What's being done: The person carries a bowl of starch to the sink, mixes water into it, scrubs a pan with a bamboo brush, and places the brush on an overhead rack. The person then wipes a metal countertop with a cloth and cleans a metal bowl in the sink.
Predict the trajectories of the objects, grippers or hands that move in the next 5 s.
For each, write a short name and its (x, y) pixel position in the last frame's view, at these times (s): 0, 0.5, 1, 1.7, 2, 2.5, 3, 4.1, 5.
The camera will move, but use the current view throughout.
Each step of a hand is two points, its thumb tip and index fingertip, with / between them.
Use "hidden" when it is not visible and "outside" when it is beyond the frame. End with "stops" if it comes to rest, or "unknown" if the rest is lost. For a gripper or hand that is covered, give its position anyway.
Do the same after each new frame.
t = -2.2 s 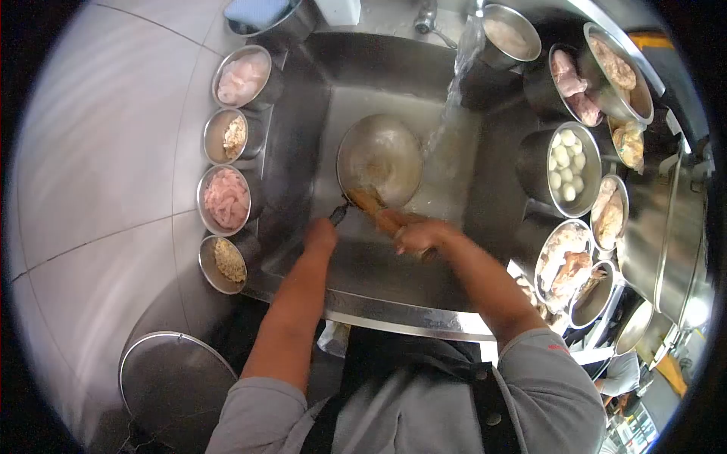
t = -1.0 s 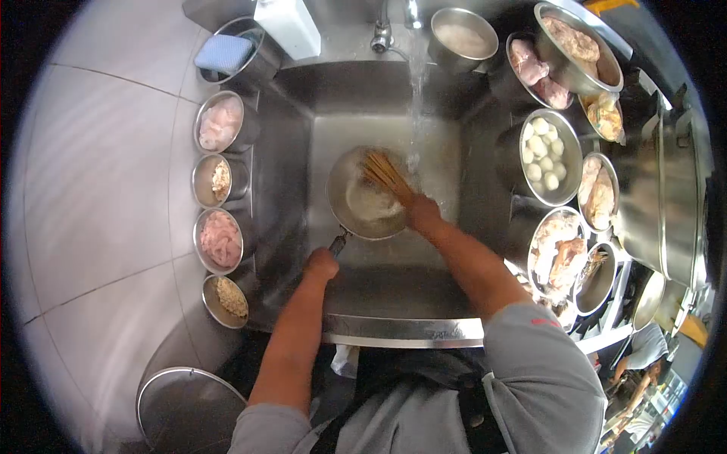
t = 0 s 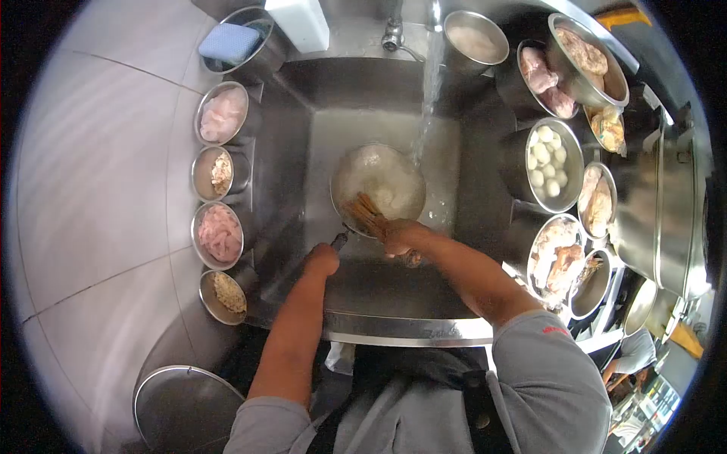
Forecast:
metal pan with black handle: (377, 191) (378, 192) (381, 189) (393, 160) (392, 153) (414, 155) (406, 144) (425, 149) (420, 154)
bamboo brush: (374, 219) (385, 201) (372, 198) (441, 182) (462, 183) (472, 240) (443, 189) (429, 204) (466, 227)
left hand: (330, 259)/(326, 256) (329, 261)/(325, 258) (333, 259)/(330, 256) (382, 182)/(392, 192) (400, 177)/(409, 187) (396, 231)/(395, 227) (367, 239)/(365, 236) (377, 234)/(379, 229) (387, 192)/(385, 198)
right hand: (400, 228)/(401, 199) (393, 238)/(392, 219) (385, 231)/(388, 209) (437, 227)/(446, 206) (481, 211)/(454, 215) (471, 299)/(476, 276) (438, 259)/(439, 218) (466, 255)/(452, 214) (460, 283)/(484, 236)

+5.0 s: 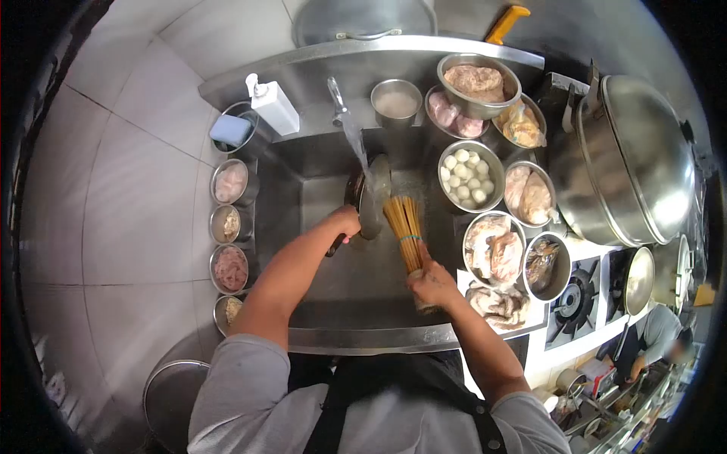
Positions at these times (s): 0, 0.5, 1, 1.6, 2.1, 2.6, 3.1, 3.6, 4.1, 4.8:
metal pan with black handle: (370, 197) (381, 196) (354, 211) (356, 196) (308, 208) (314, 225) (311, 227) (313, 234) (305, 239) (327, 235)
bamboo brush: (409, 242) (425, 266) (386, 219) (416, 243) (401, 275) hidden hidden hidden hidden hidden
left hand: (351, 229)/(350, 234) (354, 234)/(351, 234) (358, 261)/(355, 261) (358, 262)/(357, 261) (331, 291)/(326, 287) (346, 312)/(346, 312) (337, 311)/(336, 308) (332, 309)/(324, 302) (327, 305)/(316, 297) (329, 305)/(317, 298)
right hand: (408, 283)/(426, 246) (428, 304)/(443, 266) (387, 240)/(392, 223) (421, 286)/(440, 245) (449, 374)/(421, 284) unknown

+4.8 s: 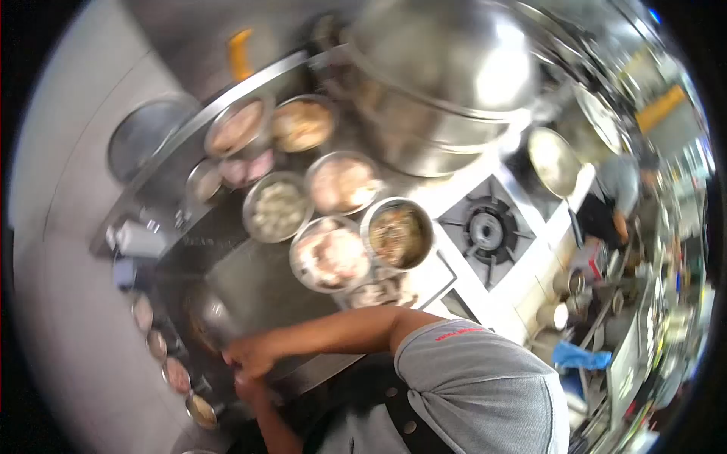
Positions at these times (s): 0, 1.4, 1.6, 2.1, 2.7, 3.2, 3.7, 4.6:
metal pan with black handle: (209, 318) (141, 190) (424, 86) (521, 221) (499, 221) stops
left hand: (253, 367)/(244, 366) (419, 352)/(389, 333) (510, 348)/(517, 305) (267, 326)/(264, 320) (244, 329)/(245, 330) (233, 306)/(234, 306) (260, 312)/(263, 317) (278, 289)/(273, 288)
right hand: (242, 378)/(229, 360) (419, 386)/(411, 349) (531, 304)/(533, 303) (539, 312)/(546, 315) (525, 297)/(534, 297) (514, 330)/(526, 320) (506, 353)/(516, 349) (494, 345)/(500, 344)

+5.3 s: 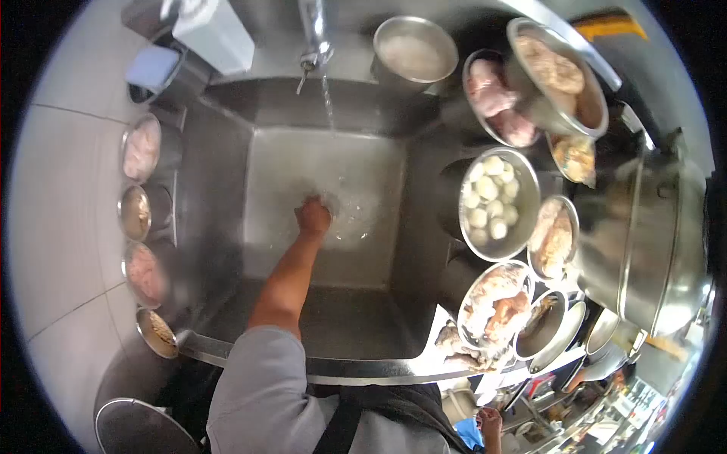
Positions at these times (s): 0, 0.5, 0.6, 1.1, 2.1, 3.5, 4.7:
left hand: (323, 199)/(320, 197) (306, 130)/(305, 115) (282, 103)/(283, 94) (273, 250)/(260, 241) outside/(622, 449) outside outside
right hand: (480, 412)/(482, 409) (469, 413)/(467, 413) (465, 417)/(466, 419) (495, 410)/(488, 411) (503, 424)/(496, 423) outside outside

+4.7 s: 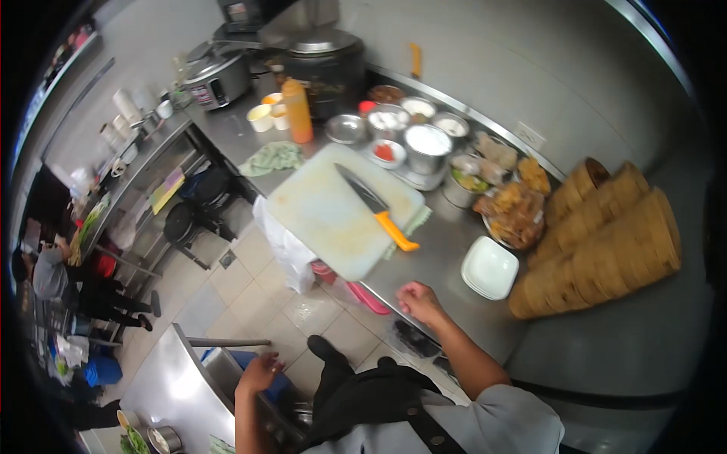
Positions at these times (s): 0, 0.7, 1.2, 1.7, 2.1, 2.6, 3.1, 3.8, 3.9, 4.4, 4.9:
light green cloth: (273, 159) (273, 159) (282, 155) (311, 125) (344, 121) (349, 124) (274, 155) (253, 228) (253, 228) hidden hidden
deep empty steel bowl: hidden hidden hidden hidden hidden hidden hidden (292, 426) (310, 418) outside outside
left hand: (282, 364)/(274, 357) (274, 245)/(273, 241) (276, 157)/(260, 146) (310, 119)/(313, 109) (352, 135)/(351, 123) (351, 128)/(349, 127) (283, 143)/(281, 137) (337, 272)/(336, 271) (336, 306)/(336, 300) outside outside
right hand: (397, 294)/(399, 294) (371, 315)/(379, 312) (390, 313)/(400, 313) (338, 283)/(350, 286) (322, 319)/(332, 326) (324, 332)/(335, 339) (303, 367)/(305, 371) (283, 417)/(285, 414) (293, 413)/(293, 410) outside outside

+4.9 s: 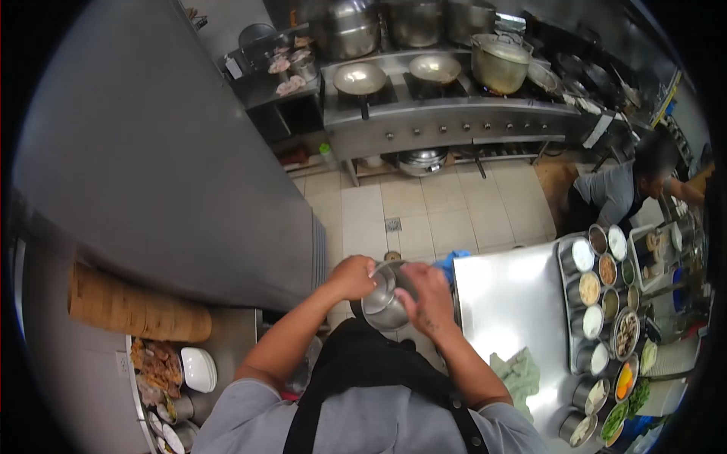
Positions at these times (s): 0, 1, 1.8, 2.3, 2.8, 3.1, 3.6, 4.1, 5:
deep empty steel bowl: (387, 295) (336, 87) (281, 45) (291, 54) (301, 33) (364, 28) (462, 77) (476, 98) (457, 119)
left hand: (373, 281)/(368, 277) (320, 85)/(320, 86) (273, 49)/(272, 50) (277, 53)/(278, 56) (293, 31)/(294, 32) (367, 37)/(368, 39) (462, 58)/(459, 55) (480, 82)/(476, 79) (461, 102)/(461, 101)
right hand: (402, 294)/(405, 278) (442, 179)/(446, 183) (414, 138)/(416, 142) (394, 160)/(400, 162) (390, 212)/(397, 213) (479, 195)/(474, 199) (568, 252)/(570, 266) (520, 269)/(521, 278) (496, 307)/(487, 321)

